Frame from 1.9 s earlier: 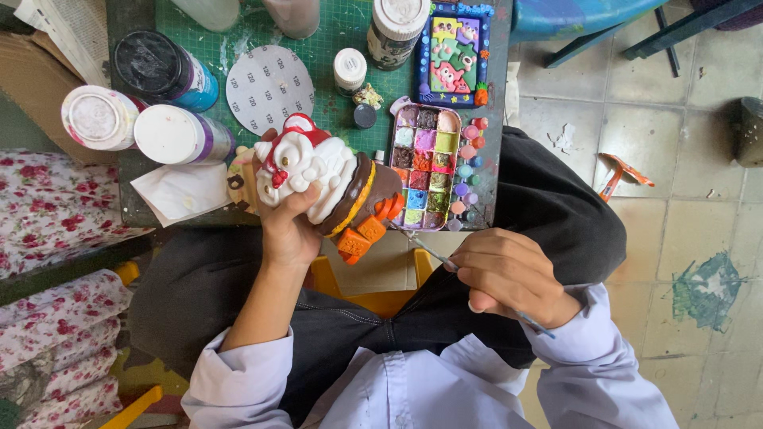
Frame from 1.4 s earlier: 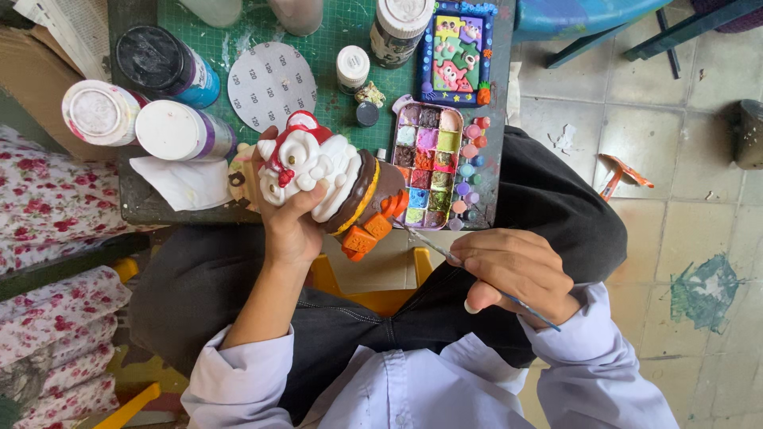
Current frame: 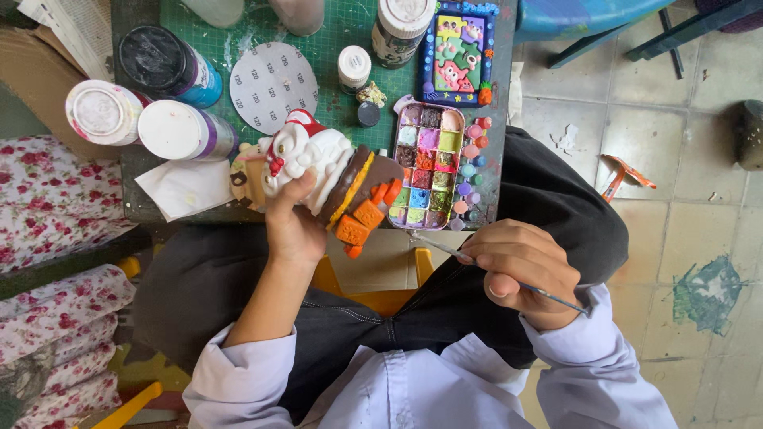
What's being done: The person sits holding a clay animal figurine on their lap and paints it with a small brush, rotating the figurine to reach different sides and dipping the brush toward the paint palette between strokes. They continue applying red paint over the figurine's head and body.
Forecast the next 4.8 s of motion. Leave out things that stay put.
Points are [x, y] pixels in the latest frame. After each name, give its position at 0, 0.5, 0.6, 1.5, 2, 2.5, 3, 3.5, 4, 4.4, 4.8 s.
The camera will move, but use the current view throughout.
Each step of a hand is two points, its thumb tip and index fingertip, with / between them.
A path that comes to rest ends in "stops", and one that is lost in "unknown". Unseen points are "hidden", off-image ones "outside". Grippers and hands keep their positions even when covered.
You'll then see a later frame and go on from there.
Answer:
red and white clay lion figurine on a brown pot: [333, 179] [342, 182] [345, 184] [349, 187] [346, 184] stops
thin blue-handled paintbrush: [498, 272] [484, 227] [471, 213] [515, 251] [489, 258] [467, 288] [473, 285] [471, 282] [453, 305] [480, 278] [487, 264]
left hand: [306, 175]/[303, 140] [312, 177]/[322, 149] stops
right hand: [487, 288]/[479, 257] [491, 226]/[470, 221] [487, 200]/[466, 205] [525, 258]/[504, 235] [482, 275]/[477, 245] [460, 311]/[462, 272] [456, 308]/[463, 271] [448, 304]/[459, 266] [438, 322]/[451, 283] [451, 299]/[462, 266] [468, 276]/[473, 254]

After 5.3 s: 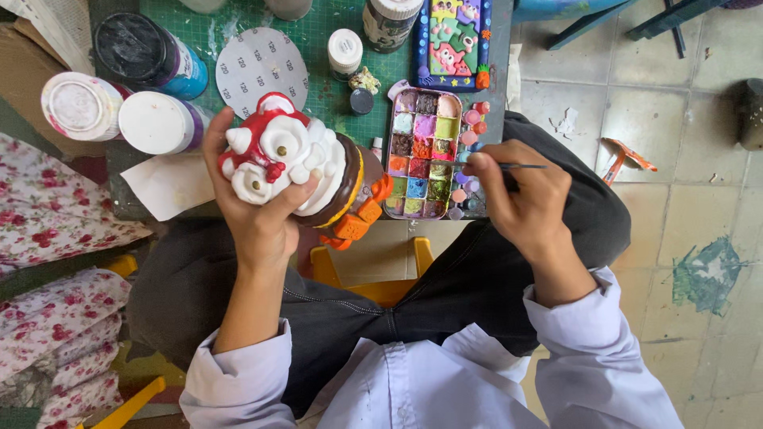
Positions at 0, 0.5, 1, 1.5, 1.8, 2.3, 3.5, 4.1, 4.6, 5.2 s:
red and white clay lion figurine on a brown pot: [305, 169] [305, 169] [311, 176] [365, 232] [374, 238] stops
thin blue-handled paintbrush: [491, 166] [435, 152] [458, 145] [484, 255] [448, 268] [428, 267] [422, 264] [424, 262] [426, 264] [431, 271]
left hand: [309, 186]/[229, 117] [321, 184]/[233, 123] [320, 190]/[247, 113] [372, 243]/[367, 154] [389, 252]/[383, 164] stops
right hand: [479, 155]/[482, 159] [420, 150]/[426, 146] [451, 136]/[453, 138] [500, 262]/[475, 256] [437, 280]/[430, 273] [412, 277]/[412, 272] [404, 276]/[407, 271] [404, 273]/[407, 268] [409, 273]/[414, 269] [413, 285]/[415, 276]

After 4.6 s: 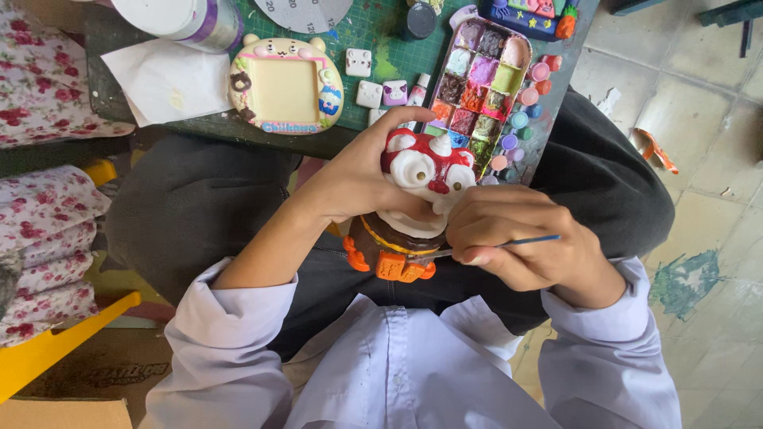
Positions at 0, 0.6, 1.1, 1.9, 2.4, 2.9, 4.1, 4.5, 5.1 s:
red and white clay lion figurine on a brown pot: [412, 203] [414, 201] [412, 196] [410, 181] stops
thin blue-handled paintbrush: [484, 248] [490, 258] [507, 274] [499, 282] [492, 271] [511, 262] [510, 241] [497, 237] [523, 236]
left hand: [428, 216]/[438, 119] [429, 216]/[437, 118] [427, 207]/[430, 109] [436, 196]/[408, 86] [432, 192]/[404, 82] [428, 192]/[402, 79] [427, 198]/[407, 87] stops
right hand: [465, 256]/[466, 251] [466, 271]/[467, 258] [487, 292]/[487, 265] [473, 317]/[471, 264] [460, 285]/[470, 253] [481, 265]/[490, 244] [475, 255]/[491, 231] [464, 247]/[484, 229] [479, 246]/[497, 226]

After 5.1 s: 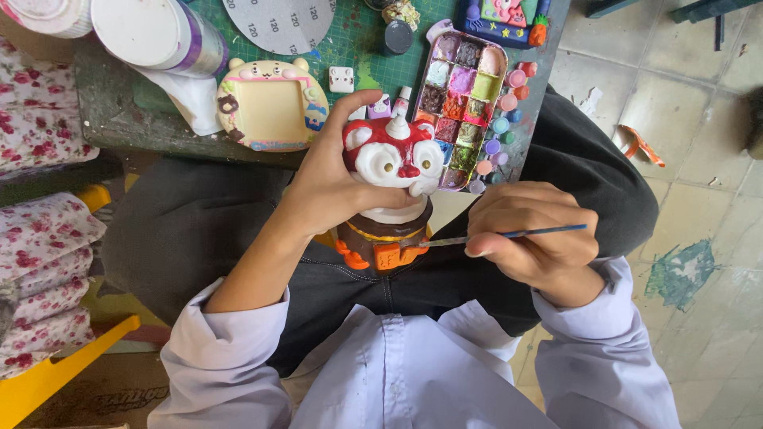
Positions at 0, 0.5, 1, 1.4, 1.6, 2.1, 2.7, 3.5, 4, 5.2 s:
red and white clay lion figurine on a brown pot: [390, 188] [390, 189] [392, 184] [393, 154] [387, 145] [369, 147] [314, 107] [333, 109] [344, 113] [341, 112]
thin blue-handled paintbrush: [502, 236] [484, 245] [613, 204] [556, 156] [515, 158] [642, 125] [478, 133] [523, 239] [429, 249] [421, 253]
left hand: [411, 205]/[383, 97] [410, 205]/[384, 97] [407, 203]/[381, 85] [423, 183]/[349, 61] [425, 168]/[330, 64] [382, 151]/[310, 59] [357, 119]/[241, 44] [378, 120]/[269, 39] [389, 128]/[290, 44] [387, 125]/[288, 45]
right hand: [460, 249]/[477, 228] [453, 261]/[471, 233] [685, 204]/[614, 190] [573, 195]/[554, 157] [522, 191]/[499, 157] [675, 144]/[631, 102] [467, 125]/[464, 121] [558, 259]/[512, 225] [405, 264]/[409, 227] [392, 268]/[402, 233]

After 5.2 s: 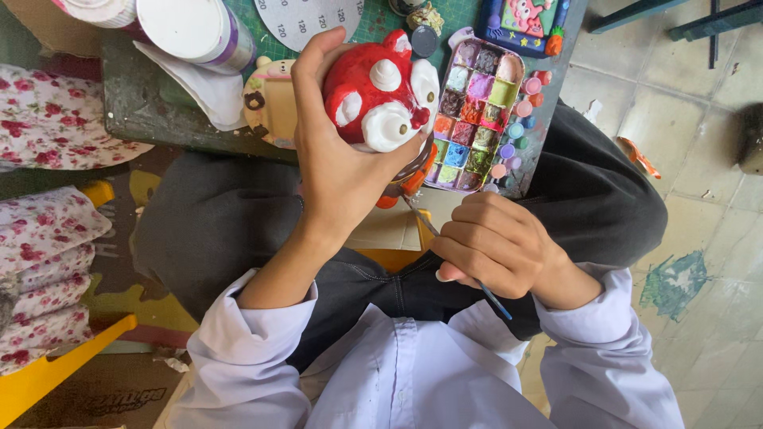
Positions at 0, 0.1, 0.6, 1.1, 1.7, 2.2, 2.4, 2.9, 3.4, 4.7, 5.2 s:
thin blue-handled paintbrush: [457, 255] [460, 255] [452, 257] [447, 255] [452, 253] [461, 247] [455, 248] [455, 248] [478, 257] [446, 286] [447, 284]
left hand: [424, 130]/[341, 48] [424, 130]/[341, 48] [425, 131]/[343, 47] [423, 132]/[341, 47] [424, 132]/[344, 47] [422, 134]/[344, 48] [424, 134]/[347, 48] [423, 134]/[345, 47] [422, 134]/[345, 46] [409, 125]/[331, 33] [410, 124]/[330, 33]
right hand: [428, 269]/[438, 235] [430, 266]/[440, 232] [421, 270]/[436, 237] [420, 270]/[432, 237] [425, 264]/[438, 232] [427, 255]/[441, 225] [423, 250]/[438, 224] [424, 253]/[437, 226] [449, 271]/[455, 235] [420, 293]/[437, 263] [418, 299]/[436, 262]

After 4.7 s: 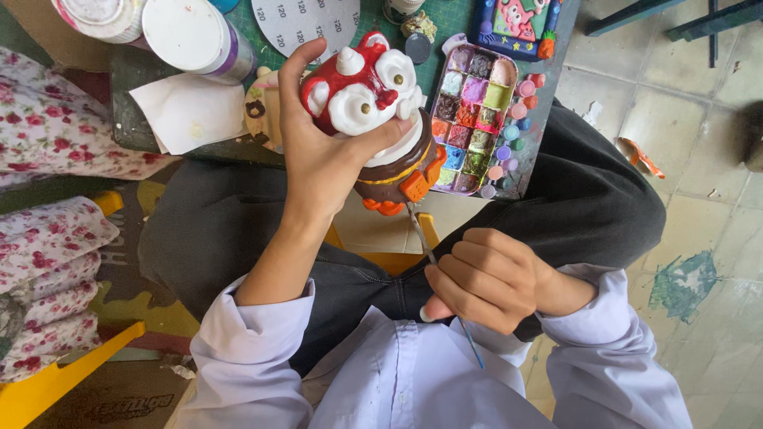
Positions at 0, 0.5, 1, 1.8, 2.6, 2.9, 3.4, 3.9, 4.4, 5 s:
red and white clay lion figurine on a brown pot: [377, 124] [376, 123] [377, 124] [398, 154] [416, 208] [422, 237] [418, 224] [421, 196] [414, 184] [403, 173]
thin blue-handled paintbrush: [445, 286] [446, 284] [445, 282] [641, 234] [592, 181] [574, 199] [549, 199] [555, 161] [563, 155] [564, 161]
left hand: [405, 129]/[327, 43] [407, 128]/[326, 43] [408, 128]/[330, 50] [406, 183]/[365, 42] [367, 147]/[438, 57] [344, 178]/[450, 109] [377, 248]/[423, 106] [417, 221]/[401, 103] [418, 225]/[402, 88] [400, 224]/[388, 87]
right hand: [419, 294]/[436, 264] [418, 299]/[435, 263] [416, 301]/[431, 260] [724, 252]/[636, 230] [604, 199]/[594, 177] [453, 294]/[561, 234] [435, 240]/[551, 227] [438, 231]/[547, 156] [439, 201]/[552, 134] [448, 210]/[556, 145]

